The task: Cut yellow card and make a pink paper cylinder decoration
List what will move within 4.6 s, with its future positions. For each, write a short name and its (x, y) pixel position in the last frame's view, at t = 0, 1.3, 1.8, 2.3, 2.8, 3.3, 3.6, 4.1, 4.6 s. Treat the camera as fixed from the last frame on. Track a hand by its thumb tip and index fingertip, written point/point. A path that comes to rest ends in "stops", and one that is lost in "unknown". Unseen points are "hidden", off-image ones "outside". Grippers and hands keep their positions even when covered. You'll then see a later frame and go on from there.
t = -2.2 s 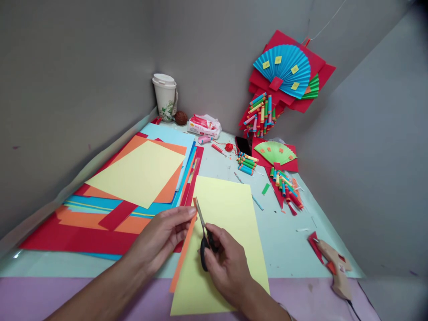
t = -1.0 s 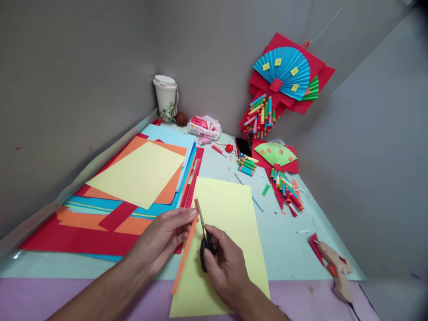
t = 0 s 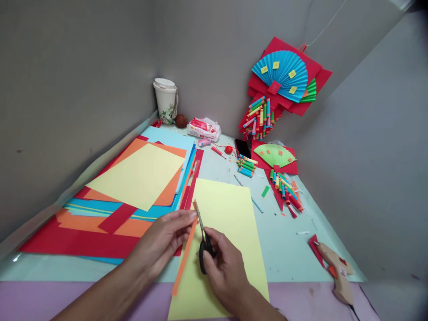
black-handled scissors: (204, 237) (208, 237) (207, 237) (206, 238) (213, 228) (211, 227) (211, 225) (211, 228) (209, 231)
orange paper strip: (185, 251) (184, 242) (193, 236) (193, 235) (196, 229) (197, 234) (199, 231) stops
left hand: (199, 214)/(197, 218) (192, 208)/(190, 211) (191, 208)/(191, 211) (189, 208)/(189, 208) (190, 211)/(191, 205) (194, 213)/(193, 211) (194, 211)/(193, 210) (193, 213)/(192, 211) (192, 207)/(190, 209)
right hand: (206, 256)/(204, 232) (205, 245)/(204, 228) (205, 251)/(204, 228) (203, 251)/(204, 228) (208, 244)/(210, 222) (204, 245)/(209, 223) (201, 250)/(206, 224) (200, 255)/(204, 225) (200, 253)/(204, 225)

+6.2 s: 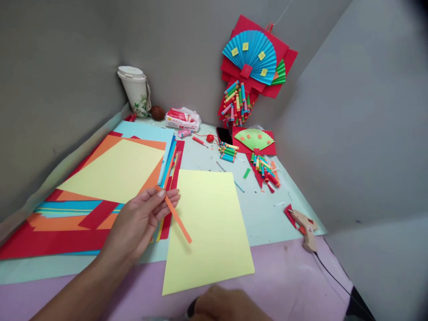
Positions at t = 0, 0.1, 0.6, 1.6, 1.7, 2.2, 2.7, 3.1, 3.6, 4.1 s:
black-handled scissors: (191, 311) (207, 304) (207, 304) hidden hidden hidden hidden hidden hidden hidden
orange paper strip: (175, 214) (189, 229) (210, 224) (244, 168) stops
yellow card sheet: (207, 221) (207, 221) (207, 221) (204, 211) (204, 212) (206, 210) (206, 205) stops
left hand: (168, 195)/(165, 195) (180, 201)/(178, 201) (193, 209)/(190, 204) (204, 252)/(213, 227) (203, 248)/(214, 226) (200, 253)/(210, 227) (206, 266)/(209, 227) (199, 261)/(209, 227) (201, 262)/(209, 228) (204, 257)/(208, 226)
right hand: (195, 320)/(196, 311) (203, 283)/(203, 252) (212, 226)/(211, 230) (229, 202)/(228, 192) (225, 225)/(221, 209) (223, 236)/(222, 214) stops

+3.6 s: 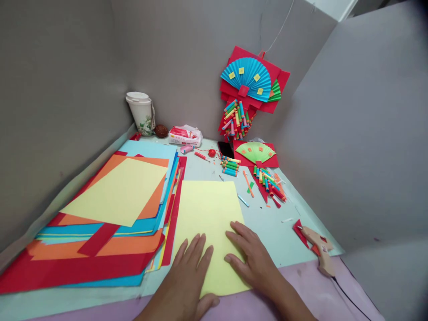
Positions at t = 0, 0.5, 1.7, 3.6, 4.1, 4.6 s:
orange paper strip: (248, 184) (248, 184) (252, 176) (251, 180) stops
left hand: (207, 292)/(215, 250) (211, 286)/(214, 248) (205, 281)/(212, 246) unknown
right hand: (230, 256)/(228, 234) (230, 255)/(228, 232) (247, 189)/(248, 188) unknown

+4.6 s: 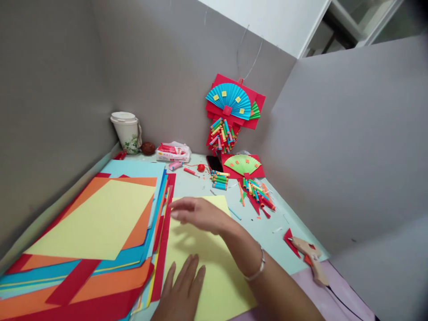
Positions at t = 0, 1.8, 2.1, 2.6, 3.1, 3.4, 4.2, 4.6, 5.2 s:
pink paper with blue borders: (175, 166) (175, 166) (175, 166) (175, 166) (175, 166) (175, 166) (179, 169) (173, 175) (189, 259)
stack of colored card sheets: (87, 235) (91, 236) (91, 236) (84, 233) (77, 234) (81, 235) (83, 245) (87, 245) (93, 235)
left hand: outside/(207, 275) (103, 251)/(112, 219) (101, 249)/(107, 220) (123, 239)/(106, 222) (87, 250)/(90, 230) (95, 251)/(100, 229) (126, 260)/(139, 236) (133, 263)/(148, 239) (173, 248)/(179, 240)
right hand: (170, 217)/(168, 210) (163, 185)/(163, 188) (158, 194)/(160, 198) (131, 180)/(123, 192) (179, 174)/(181, 174) (177, 173)/(178, 166) (178, 172)/(181, 169) (174, 175)/(174, 175) (196, 257)/(197, 243)

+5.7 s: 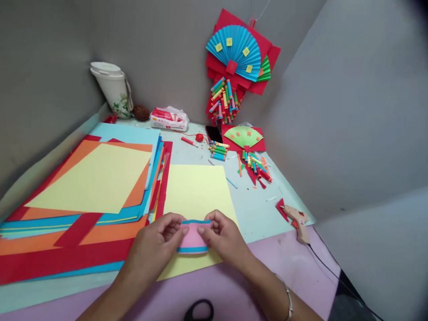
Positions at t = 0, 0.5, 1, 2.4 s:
pink paper with blue borders: (193, 236) (197, 231) (197, 224) (196, 222)
left hand: (189, 225)/(185, 226) (190, 225)/(184, 209) (188, 224)/(183, 222) (186, 223)/(181, 227)

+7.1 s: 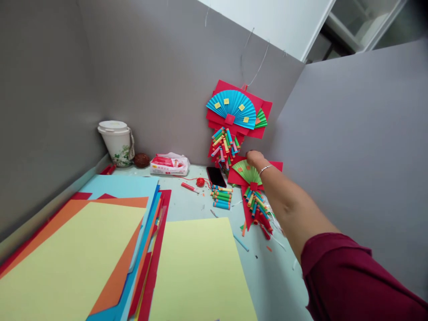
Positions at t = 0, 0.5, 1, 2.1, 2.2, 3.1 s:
pink paper with blue borders: hidden hidden outside (170, 319) (168, 314) hidden
green fan decoration on red card: (251, 181) (253, 182) hidden (248, 198) stops
right hand: (245, 161)/(247, 158) (245, 176)/(245, 172) unknown

